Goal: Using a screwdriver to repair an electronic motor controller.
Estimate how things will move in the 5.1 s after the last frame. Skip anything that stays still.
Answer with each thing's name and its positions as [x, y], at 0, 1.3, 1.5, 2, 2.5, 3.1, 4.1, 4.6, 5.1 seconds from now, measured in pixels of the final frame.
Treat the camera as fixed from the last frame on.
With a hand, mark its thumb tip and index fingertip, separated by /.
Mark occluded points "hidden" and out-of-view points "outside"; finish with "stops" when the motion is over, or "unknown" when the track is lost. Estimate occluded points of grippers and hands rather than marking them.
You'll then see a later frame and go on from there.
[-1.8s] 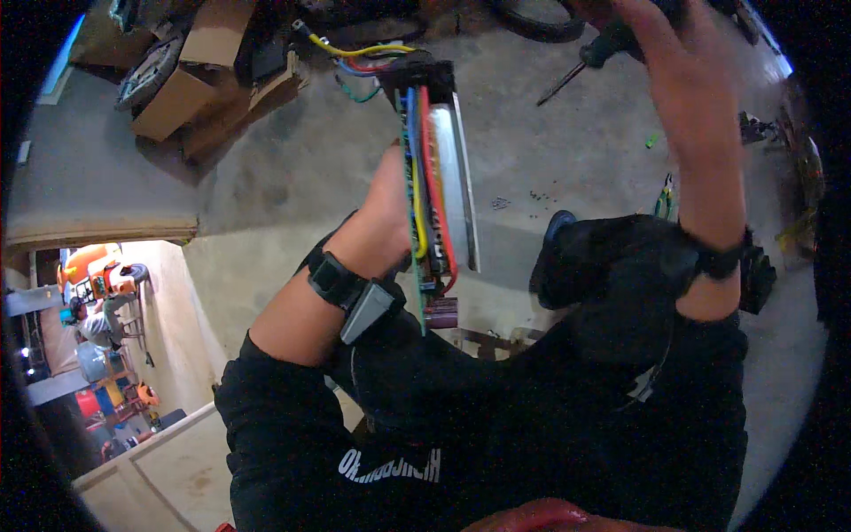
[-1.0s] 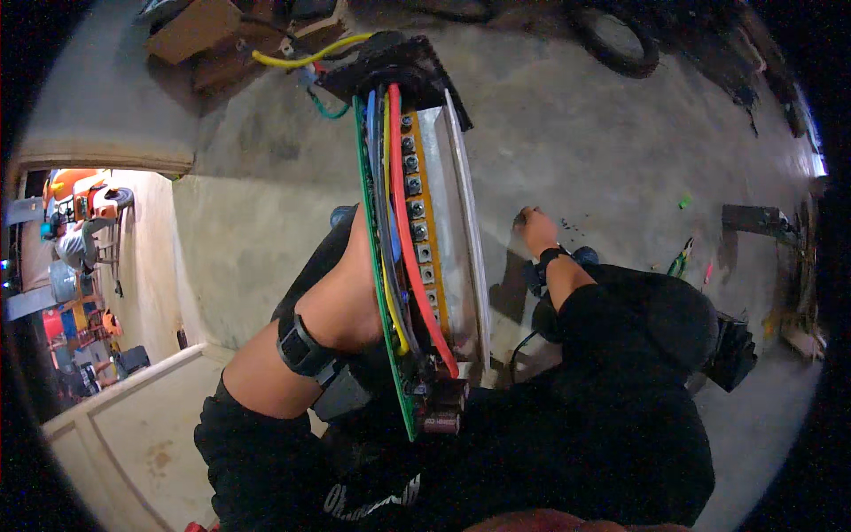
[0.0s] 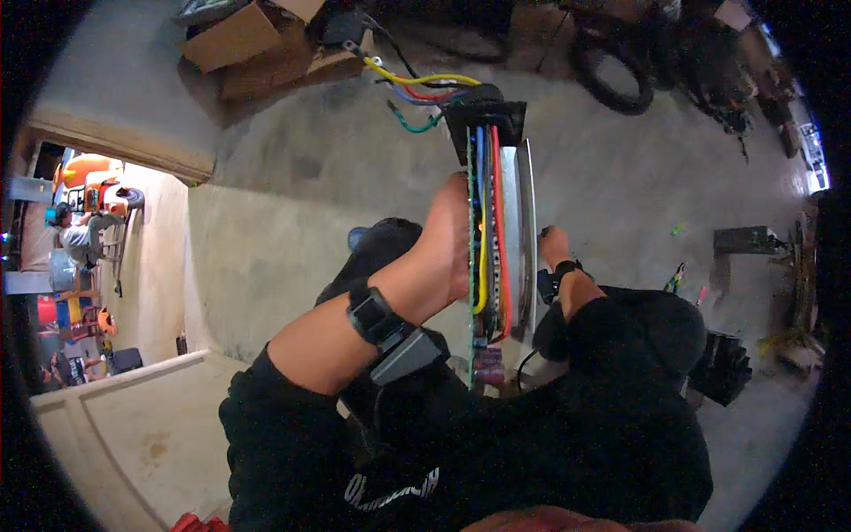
motor controller circuit board with colored wires: [496, 233] [516, 246] [509, 257] [510, 235] [512, 224] [531, 246] [537, 262] [539, 286] [535, 299]
screwdriver with dark green handle: hidden [629, 200] [621, 221] [595, 266] [567, 262] [558, 283] [685, 228] [668, 253] [642, 265]
small metal screw: hidden hidden [579, 219] [556, 252] [534, 242] hidden hidden hidden hidden
left hand: [482, 170]/[517, 197] [496, 191]/[531, 216] [503, 207]/[536, 232] [505, 173]/[531, 193] [499, 172]/[524, 191] [503, 191]/[540, 203] [557, 271]/[556, 252] [573, 310]/[583, 261] [572, 294]/[584, 257]
right hand: [540, 234]/[545, 235] [617, 166]/[602, 156] [594, 219]/[587, 202] [567, 262]/[582, 255] [547, 253]/[561, 248] [547, 289]/[560, 274] [718, 221]/[759, 173] [644, 260]/[674, 192] [615, 268]/[655, 205]

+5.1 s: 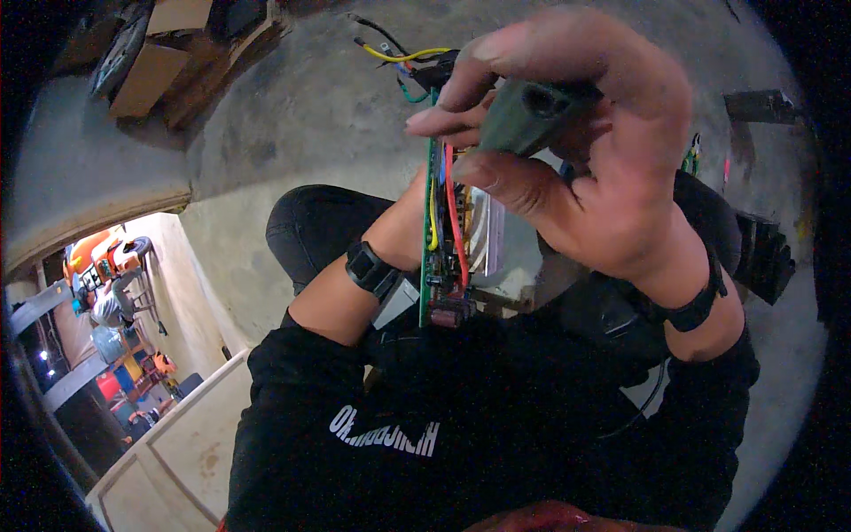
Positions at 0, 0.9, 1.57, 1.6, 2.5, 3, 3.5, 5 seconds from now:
screwdriver with dark green handle: [515, 129] [471, 148] [509, 103] [505, 103] [494, 134] [504, 136] [506, 104] [468, 124]
right hand: [467, 151]/[480, 12] [442, 176]/[458, 37] [459, 157]/[484, 13] [456, 158]/[480, 14] [456, 154]/[483, 3] [464, 149]/outside [463, 146]/outside [463, 171]/[445, 75]

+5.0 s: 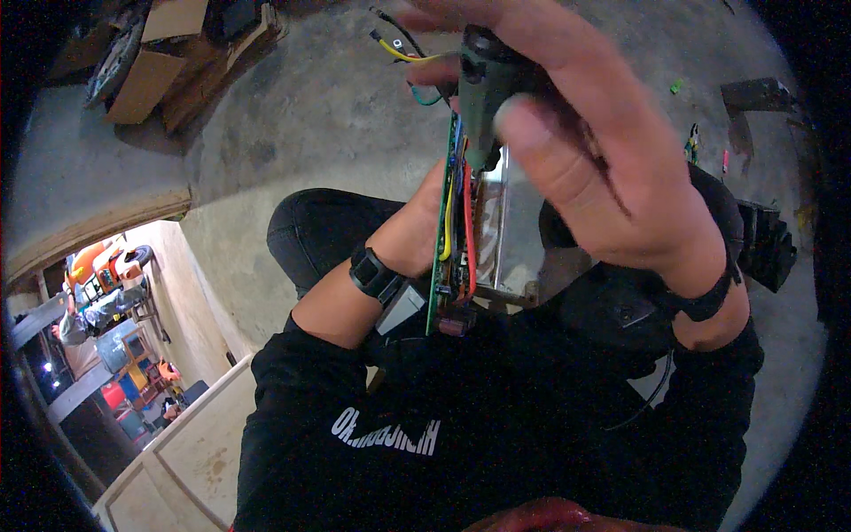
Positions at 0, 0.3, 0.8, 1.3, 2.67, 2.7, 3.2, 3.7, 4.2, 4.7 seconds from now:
motor controller circuit board with colored wires: [465, 210] [470, 241] [481, 208] [471, 240] [472, 207] [474, 204] [472, 259] [470, 214] [471, 227] [476, 211]
screwdriver with dark green handle: [484, 113] [501, 140] [494, 133] [501, 157] [470, 154] [476, 151] [468, 178] [461, 200] [446, 176] [460, 171]
left hand: [522, 191]/[537, 134] [527, 171]/[543, 130] [535, 156]/[545, 114] [533, 178]/[538, 114] [510, 238]/[505, 148] [504, 239]/[505, 154] [499, 220]/[517, 171] [488, 155]/[525, 171] [490, 147]/[520, 150] [495, 149]/[531, 161]
right hand: [478, 161]/[462, 62] [473, 151]/[455, 70] [492, 217]/[436, 83] [498, 197]/[447, 91] [485, 176]/[406, 122] [483, 177]/[404, 121] [475, 212]/[407, 162] [494, 214]/[417, 170] [474, 202]/[418, 137] [479, 201]/[394, 136]

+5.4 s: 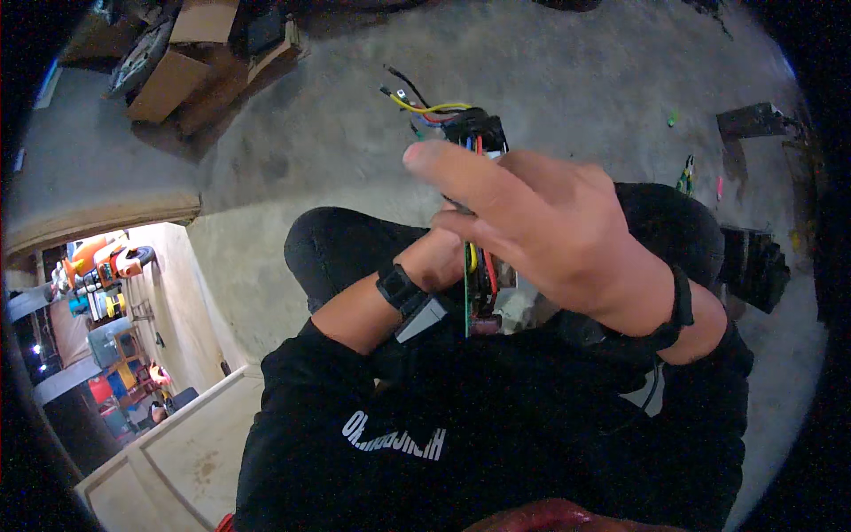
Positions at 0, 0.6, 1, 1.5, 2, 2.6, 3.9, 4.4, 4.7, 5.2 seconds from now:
motor controller circuit board with colored wires: [484, 259] [478, 227] [489, 248] [487, 245] [476, 232] [481, 250] [484, 246] [492, 260] [486, 234] [487, 245]
screwdriver with dark green handle: [459, 207] [498, 164] [484, 194] [496, 172] [499, 177] [492, 189] [492, 179] [514, 190] [504, 169] [490, 185]
left hand: [491, 193]/[513, 203] [503, 160]/[539, 181] [493, 165]/[531, 185] [489, 158]/[529, 163] [501, 155]/[534, 163] [494, 170]/[531, 192] [503, 186]/[521, 203] [514, 191]/[536, 199] [508, 195]/[538, 205] [504, 192]/[531, 213]
right hand: [477, 221]/[445, 157] [507, 201]/[446, 129] [503, 223]/[451, 172] [489, 209]/[482, 130] [505, 208]/[461, 146] [500, 219]/[464, 158] [502, 209]/[471, 145] [492, 207]/[482, 137] [513, 188]/[476, 107] [499, 216]/[465, 154]

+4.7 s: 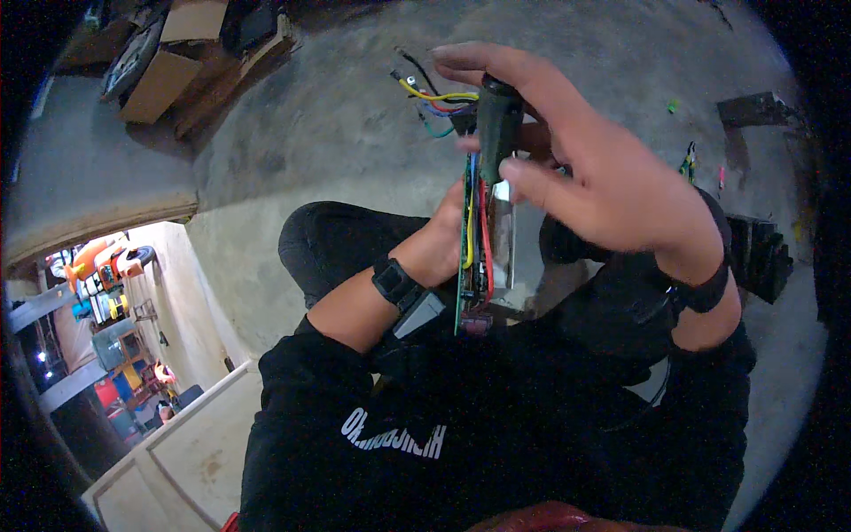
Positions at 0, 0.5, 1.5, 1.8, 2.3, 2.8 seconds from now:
motor controller circuit board with colored wires: [483, 217] [484, 228] [482, 223] [490, 228] [431, 180] [406, 171]
screwdriver with dark green handle: [496, 144] [482, 162] [501, 163] [497, 166] [584, 73] [537, 125]
left hand: [504, 175]/[536, 186] [500, 173]/[530, 196] [496, 177]/[538, 191] [496, 180]/[540, 198] [445, 180]/[473, 152] [384, 193]/[397, 160]
right hand: [506, 164]/[463, 79] [493, 194]/[454, 130] [522, 177]/[469, 125] [500, 201]/[471, 140] [593, 44]/[608, 20] [515, 129]/[525, 131]

